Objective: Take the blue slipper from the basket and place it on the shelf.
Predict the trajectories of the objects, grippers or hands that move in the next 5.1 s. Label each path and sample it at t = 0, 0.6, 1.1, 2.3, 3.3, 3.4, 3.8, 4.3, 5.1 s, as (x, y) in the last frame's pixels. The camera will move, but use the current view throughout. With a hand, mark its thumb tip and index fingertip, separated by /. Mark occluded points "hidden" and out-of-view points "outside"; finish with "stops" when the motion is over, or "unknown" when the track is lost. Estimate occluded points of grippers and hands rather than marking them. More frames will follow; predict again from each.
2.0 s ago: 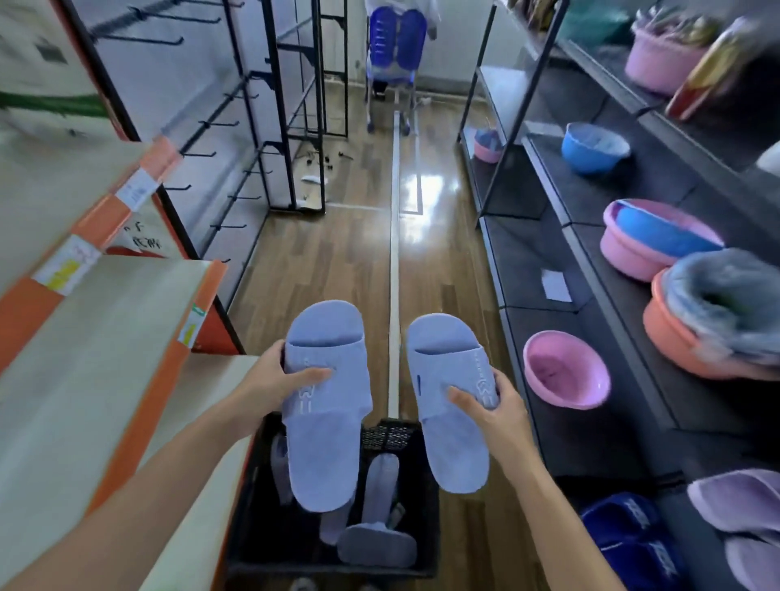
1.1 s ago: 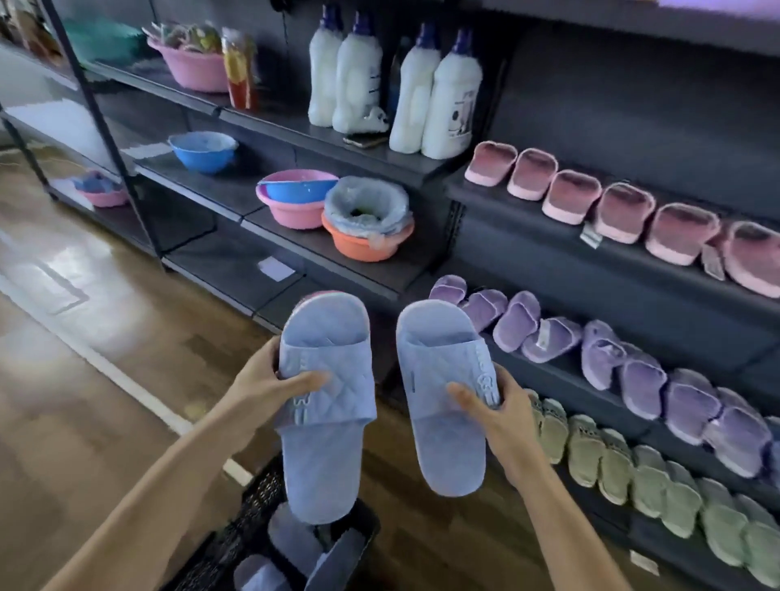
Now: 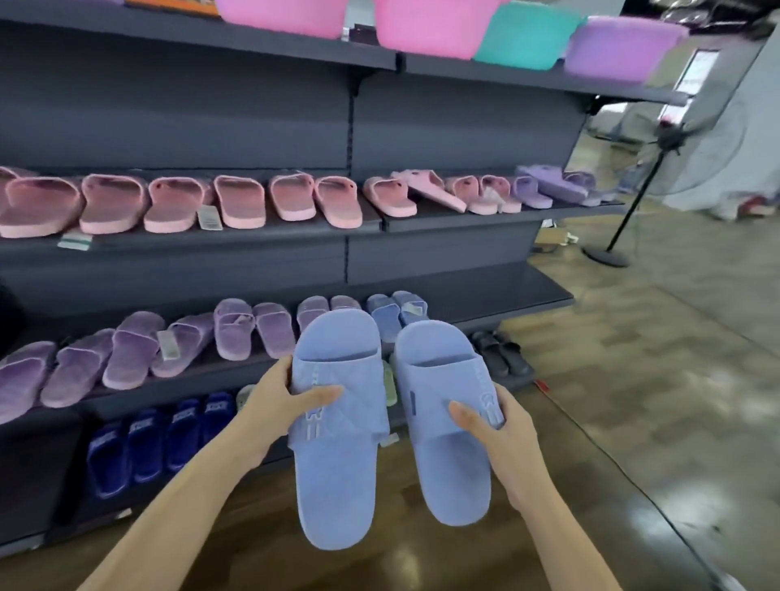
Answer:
light blue slipper: (338, 426) (467, 334) (468, 295) (445, 307) (440, 304) (440, 304) (440, 304) (440, 304) hidden
light blue slipper: (446, 420) (532, 337) (523, 295) (471, 303) (460, 297) (460, 297) (460, 297) (460, 297) hidden
left hand: (352, 383)/(330, 357) (466, 316)/(458, 299) (470, 277)/(463, 272) (440, 289)/(428, 293) (440, 291)/(430, 281) (441, 292)/(431, 280) (429, 304)/(413, 286) (372, 385)/(341, 369) (252, 564)/outside
right hand: (446, 404)/(458, 381) (541, 321)/(540, 324) (525, 278)/(529, 285) (469, 292)/(476, 294) (482, 280)/(475, 268) (485, 280)/(476, 267) (473, 282)/(460, 266) (407, 327)/(383, 311) (251, 410)/(204, 413)

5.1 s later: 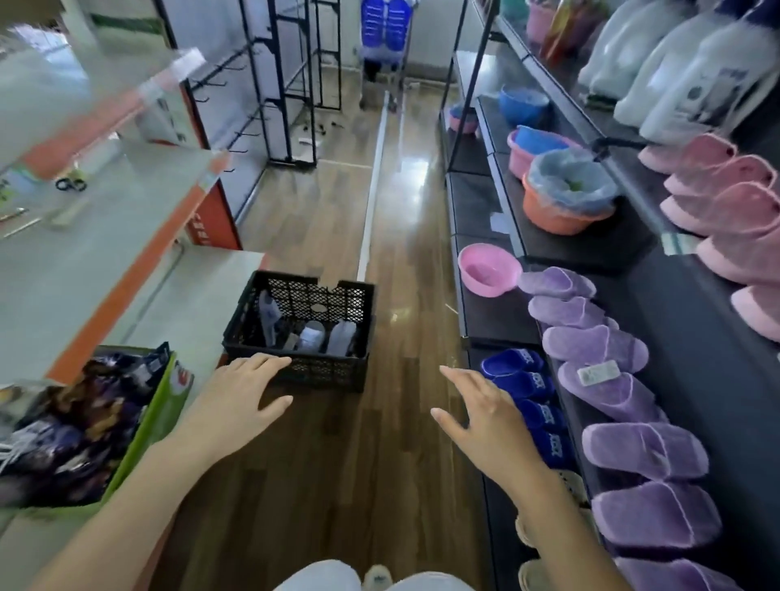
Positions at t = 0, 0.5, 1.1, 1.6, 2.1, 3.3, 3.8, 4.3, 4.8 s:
left hand: (296, 389)/(295, 349) (262, 343)/(254, 307) (212, 250)/(211, 229) (231, 212)/(230, 196) (248, 211)/(247, 204) (279, 317)/(271, 329) (278, 318)/(273, 323) (275, 316)/(272, 320) (273, 313)/(271, 317)
right hand: (431, 401)/(438, 359) (369, 330)/(369, 297) (290, 247)/(296, 224) (294, 211)/(299, 194) (305, 215)/(311, 204) (308, 327)/(315, 320) (313, 331)/(320, 327) (306, 340)/(321, 344) (306, 341)/(319, 343)

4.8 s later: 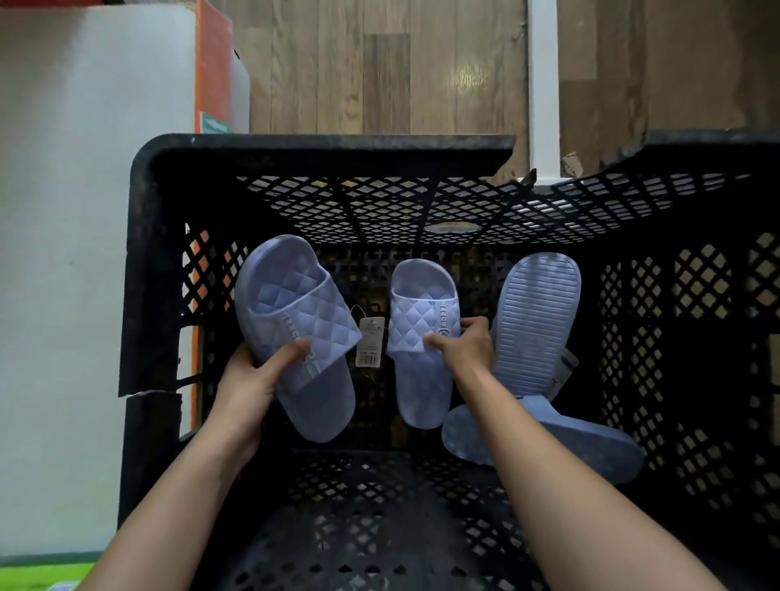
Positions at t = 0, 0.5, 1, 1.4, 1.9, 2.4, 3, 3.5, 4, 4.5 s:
light blue slipper: (300, 335) (299, 354) hidden hidden hidden hidden hidden hidden hidden hidden
light blue slipper: (423, 341) (461, 357) hidden hidden hidden hidden hidden hidden hidden hidden
left hand: (311, 342)/(304, 320) (326, 363)/(303, 330) unknown
right hand: (426, 336)/(460, 326) (453, 359)/(495, 347) unknown

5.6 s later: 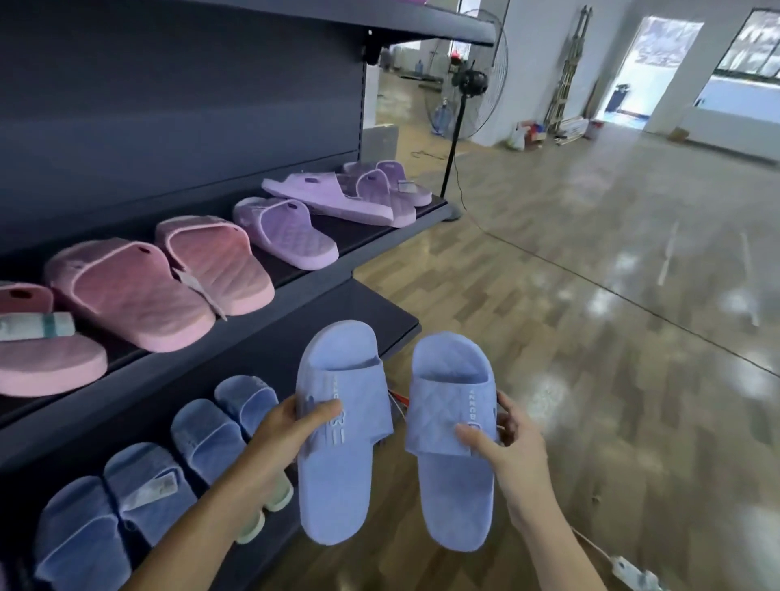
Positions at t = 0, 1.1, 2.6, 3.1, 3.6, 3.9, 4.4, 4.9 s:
light blue slipper: (340, 426) (351, 372) (295, 381) (295, 381) (295, 381) (295, 381) hidden hidden
light blue slipper: (452, 436) (404, 349) (337, 361) (337, 361) (337, 361) (337, 361) hidden hidden
left hand: (357, 401)/(342, 400) (337, 357)/(341, 374) (334, 375)/(309, 357) (330, 418)/(297, 408) outside unknown
right hand: (458, 430)/(477, 386) (395, 338)/(400, 328) (398, 325)/(387, 306) (422, 342)/(406, 321) (277, 533)/(240, 497) outside unknown

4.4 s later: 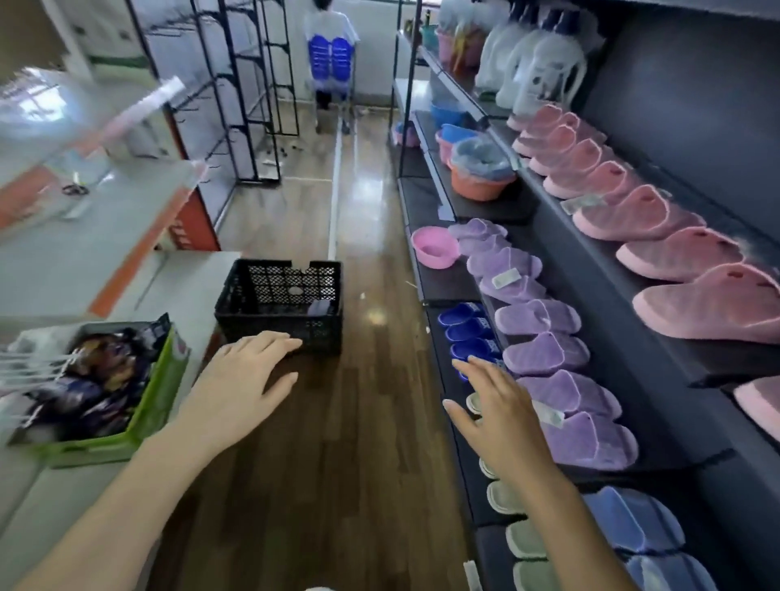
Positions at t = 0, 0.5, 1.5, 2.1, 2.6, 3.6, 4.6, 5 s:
light blue slipper: hidden hidden (315, 329) (315, 329) (315, 329) (315, 329) (304, 315) (297, 300)
left hand: (295, 373)/(301, 340) (251, 347)/(248, 319) (237, 202)/(237, 191) (252, 173)/(251, 166) (248, 178)/(252, 177) (283, 294)/(286, 294) (295, 308)/(288, 317) (294, 292)/(293, 300)
right hand: (445, 399)/(453, 366) (378, 344)/(376, 313) (309, 202)/(310, 188) (307, 172)/(307, 165) (295, 176)/(300, 171) (318, 299)/(323, 299) (312, 314)/(313, 312) (303, 301)/(303, 300)

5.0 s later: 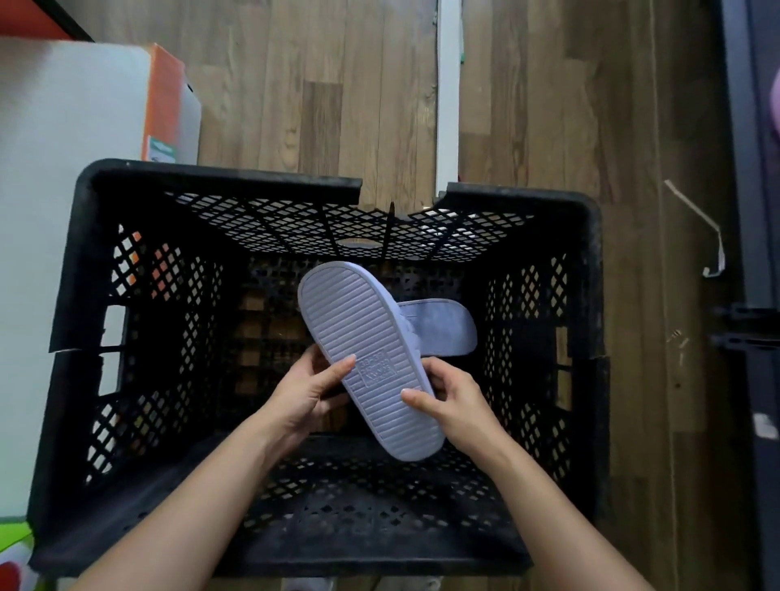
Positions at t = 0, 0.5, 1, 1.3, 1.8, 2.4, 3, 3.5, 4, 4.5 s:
light blue slipper: (370, 361) (331, 361) (309, 354) (297, 368) (221, 466) hidden hidden hidden hidden hidden
light blue slipper: (429, 328) (429, 328) (393, 326) (407, 339) (460, 396) hidden hidden hidden hidden hidden
left hand: (361, 355)/(351, 338) (324, 356)/(323, 345) (305, 347)/(301, 343) (289, 359)/(283, 348) (193, 454)/(198, 388) unknown
right hand: (399, 390)/(397, 371) (425, 372)/(437, 351) (418, 370)/(434, 299) (408, 375)/(441, 329) (465, 486)/(509, 375) unknown

